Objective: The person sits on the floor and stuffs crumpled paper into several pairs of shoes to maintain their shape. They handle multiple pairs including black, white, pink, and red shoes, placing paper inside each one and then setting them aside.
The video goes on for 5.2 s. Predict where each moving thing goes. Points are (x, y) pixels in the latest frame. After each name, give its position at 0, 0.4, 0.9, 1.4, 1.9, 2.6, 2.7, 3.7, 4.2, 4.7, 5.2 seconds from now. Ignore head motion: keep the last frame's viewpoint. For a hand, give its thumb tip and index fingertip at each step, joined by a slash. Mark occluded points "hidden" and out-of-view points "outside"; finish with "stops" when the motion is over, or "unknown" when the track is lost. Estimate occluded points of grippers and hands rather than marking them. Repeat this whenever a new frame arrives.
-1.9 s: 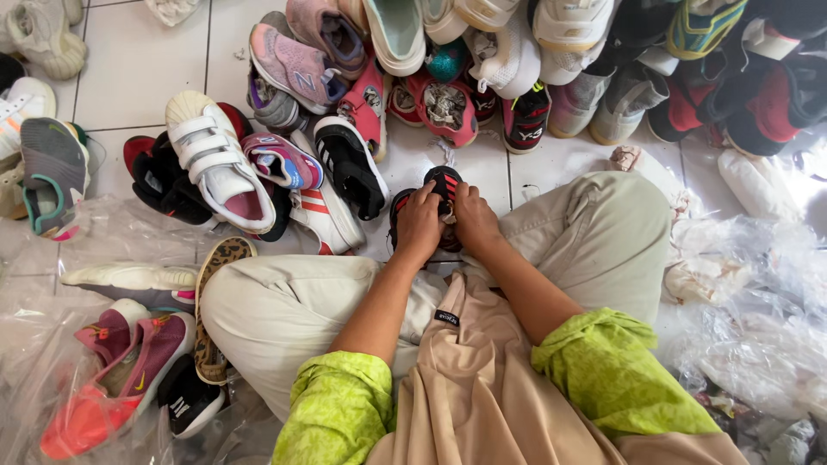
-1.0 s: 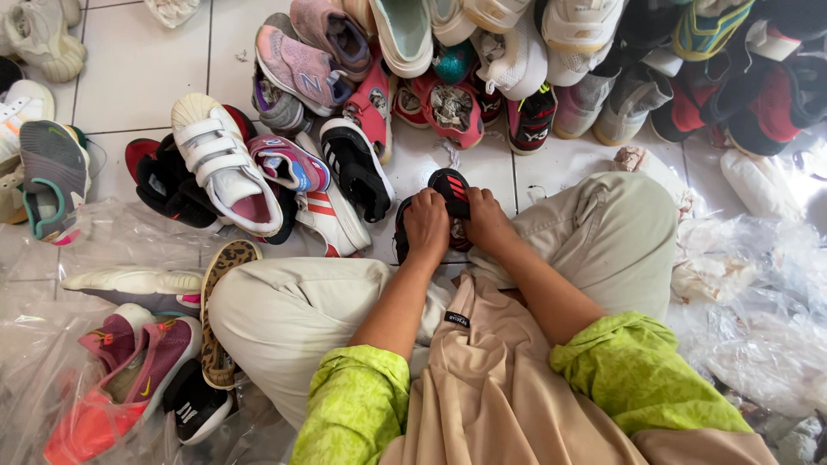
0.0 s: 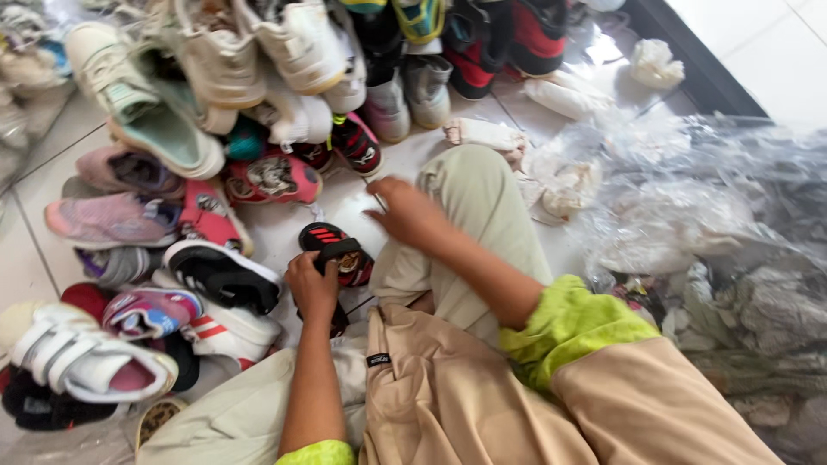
small black shoe with red stripes: (336, 252) (333, 256) (332, 257) (321, 238) stops
small black shoe with red stripes: (335, 318) (335, 318) (335, 318) (335, 318) (335, 318) (307, 292) (303, 289) (312, 274) (317, 274) (325, 276) (318, 283)
cream paper wad: (569, 189) (578, 174) (560, 161) (320, 263) (282, 259) (326, 255) (323, 252) (323, 303) (336, 285) stops
left hand: (329, 261)/(317, 254) (329, 263)/(313, 257) (326, 266)/(312, 258) (332, 254)/(313, 240) (261, 254)/(272, 253) (292, 300)/(287, 297) (285, 291)/(282, 292) (317, 279)/(305, 279) (309, 273)/(320, 286) (308, 278)/(312, 279) (305, 279)/(316, 282)
right hand: (371, 214)/(369, 192) (560, 210)/(586, 192) (561, 190)/(564, 165) (362, 295)/(326, 268) (310, 283)/(303, 247) (342, 274)/(341, 249) (342, 271)/(342, 244) (339, 306)/(329, 303) (351, 294)/(343, 276) (345, 293)/(338, 280) (325, 287)/(321, 284)

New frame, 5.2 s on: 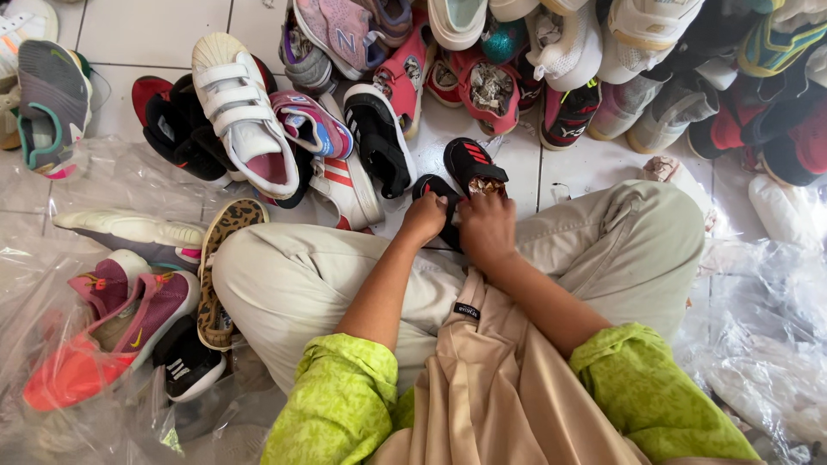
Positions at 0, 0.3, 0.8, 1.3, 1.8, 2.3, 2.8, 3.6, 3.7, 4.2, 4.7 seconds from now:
small black shoe with red stripes: (439, 204) (437, 201) (444, 206) (449, 208) (450, 193) (449, 194) (454, 192) (446, 190) stops
cream paper wad: (465, 215) (468, 214) (472, 212) (473, 213) (468, 210) (460, 209) (464, 204) (454, 201) stops
clear plastic bag of paper: (768, 333) (768, 333) (768, 333) (768, 333) (768, 333) (768, 333) (768, 333) outside outside outside outside
left hand: (440, 194)/(440, 202) (444, 190)/(441, 201) (443, 187)/(443, 193) (450, 189)/(452, 199) (476, 205)/(445, 185) (462, 206)/(436, 186) (466, 210)/(449, 194) (447, 188)/(429, 183) (444, 187)/(427, 184) (445, 189)/(426, 184) (439, 189)/(419, 184)
right hand: (464, 215)/(462, 210) (461, 211)/(461, 208) (469, 233)/(475, 192) (469, 215)/(479, 203) (472, 227)/(476, 198) (481, 230)/(477, 193) (474, 226)/(467, 205) (700, 298)/(740, 297) (751, 298)/outside (809, 303)/(806, 304) (819, 302)/outside

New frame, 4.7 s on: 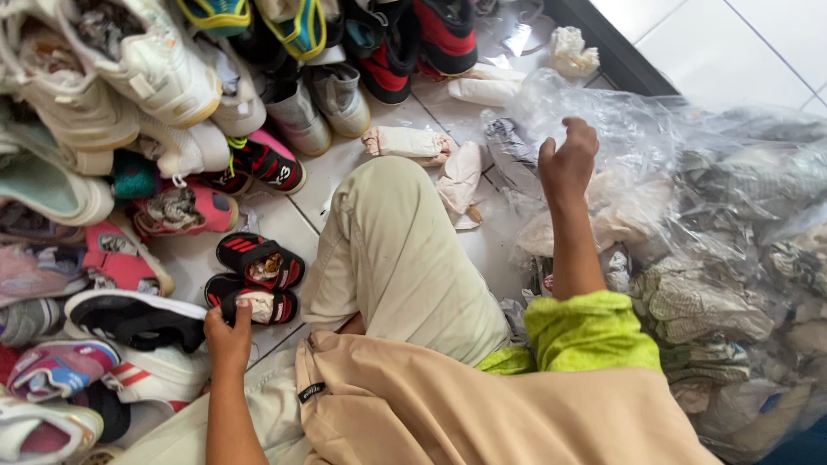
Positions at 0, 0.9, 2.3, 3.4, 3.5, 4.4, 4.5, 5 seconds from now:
small black shoe with red stripes: (251, 300) (173, 348) stops
crumpled white printed paper: (512, 149) (341, 192) (291, 300) (305, 278) (302, 279) (273, 308) (280, 302) (283, 319)
clear plastic bag of paper: (691, 226) (247, 422) stops
left hand: (243, 301)/(229, 308) (265, 301)/(265, 284) (277, 330)/(247, 282) (293, 302)/(278, 288) (292, 306)/(268, 288) (255, 311)/(252, 301) (259, 304)/(255, 295) (237, 302)/(237, 291)
right hand: (552, 144)/(565, 123) (361, 224)/(371, 176) (308, 250)/(296, 246) (296, 245)/(306, 249) (293, 244)/(303, 246) (267, 288)/(282, 282) (277, 281)/(290, 281) (272, 276)/(276, 270)

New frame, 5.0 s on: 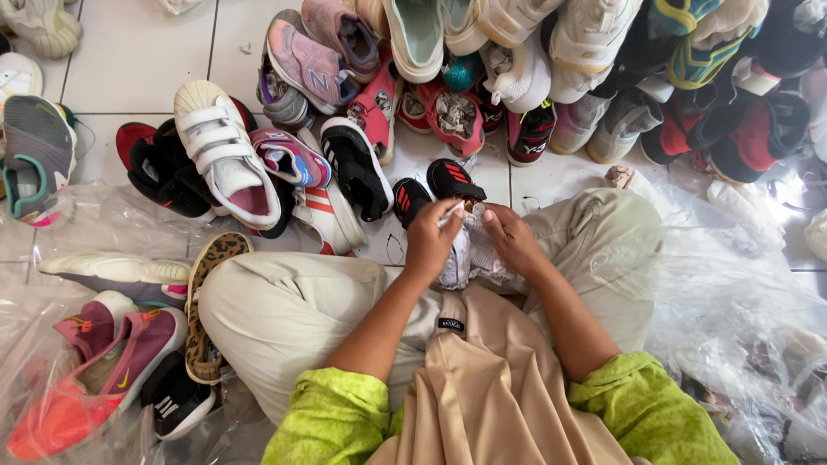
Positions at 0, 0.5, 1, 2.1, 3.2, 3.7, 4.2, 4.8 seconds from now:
crumpled white printed paper: (463, 249) (455, 234) (422, 209) (437, 195) (422, 163) stops
smaller scrap of white paper: hidden hidden (466, 265) (482, 247) (494, 222) (485, 215) (480, 224) (489, 229)
left hand: (461, 211)/(459, 203) (484, 220)/(466, 209) (433, 182)/(415, 174) (461, 232)/(415, 176) (456, 194)/(415, 153) (447, 211)/(459, 187) (463, 222)/(456, 202) (469, 240)/(482, 212)
right hand: (485, 212)/(478, 209) (473, 223)/(476, 231) (470, 232)/(465, 237) (481, 240)/(472, 224) (511, 213)/(501, 211) (489, 228)/(488, 206) (490, 240)/(483, 212) (489, 228)/(490, 204)

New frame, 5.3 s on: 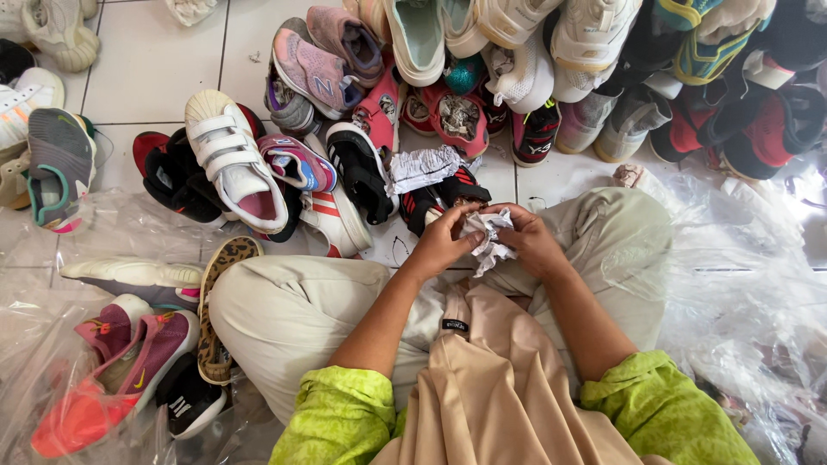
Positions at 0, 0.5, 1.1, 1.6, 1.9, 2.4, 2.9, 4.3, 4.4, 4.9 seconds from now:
smaller scrap of white paper: (487, 238) (456, 230) (470, 217) (454, 222) (455, 226) (505, 194) (458, 208) stops
left hand: (486, 233)/(480, 203) (447, 217)/(448, 208) (470, 219)/(462, 196) (450, 216)/(438, 195) (457, 221)/(448, 199) (435, 211)/(442, 195) (460, 229)/(459, 217) (456, 235)/(454, 216) stops
right hand: (491, 235)/(486, 211) (466, 250)/(455, 226) (482, 230)/(470, 209) (465, 241)/(463, 213) (467, 240)/(458, 215) (511, 211)/(505, 197) (479, 210)/(464, 202) (464, 211)/(477, 182) stops

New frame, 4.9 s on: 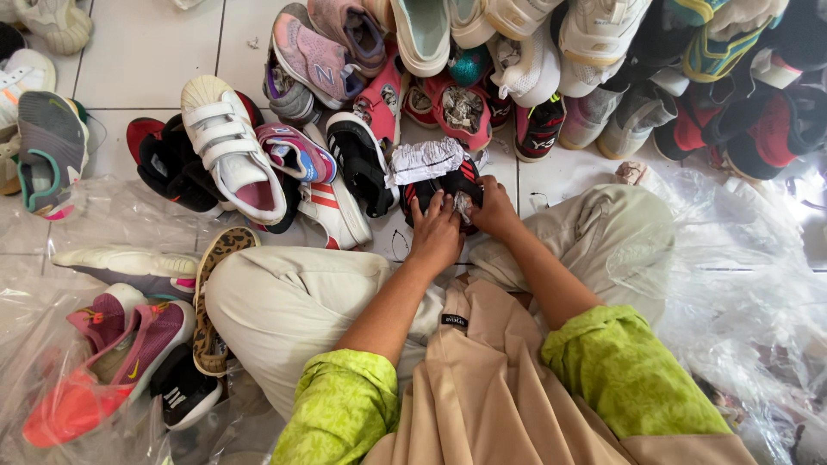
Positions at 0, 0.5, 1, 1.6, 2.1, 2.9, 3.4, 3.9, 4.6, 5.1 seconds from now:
small black shoe with red stripes: (465, 192) (466, 193) (463, 192) (465, 209) (474, 210) (464, 209) (471, 181) outside (356, 9) outside
small black shoe with red stripes: (420, 200) (420, 201) (419, 199) (431, 223) (432, 225) (430, 216) (455, 200) (305, 18) (329, 41) (340, 33)
cream paper wad: hidden hidden hidden (436, 235) (436, 235) (436, 235) (480, 202) (325, 31) (351, 62) (365, 55)
smaller scrap of white paper: (464, 205) (462, 201) (460, 205) (464, 220) (468, 229) (461, 227) (410, 129) outside (363, 22) (376, 16)
black sneaker with white stripes: (360, 163) (360, 163) (360, 163) (360, 163) (360, 163) (360, 163) (356, 156) (368, 163) (371, 160) (374, 138)
left hand: (463, 233)/(457, 214) (469, 238)/(461, 209) (456, 216)/(449, 189) (431, 225)/(412, 218) (425, 224)/(412, 213) (424, 227)/(412, 217) (374, 181)/(366, 174) (405, 200)/(388, 199) (413, 194)/(398, 192) (406, 199)/(391, 195)
right hand: (469, 209)/(479, 182) (468, 211)/(477, 184) (470, 201)/(480, 180) (470, 217)/(477, 198) (447, 268)/(447, 240) (435, 247)/(441, 249) (472, 240)/(491, 224) (339, 67)/(340, 46) (347, 105)/(356, 60) (337, 181)/(323, 156)

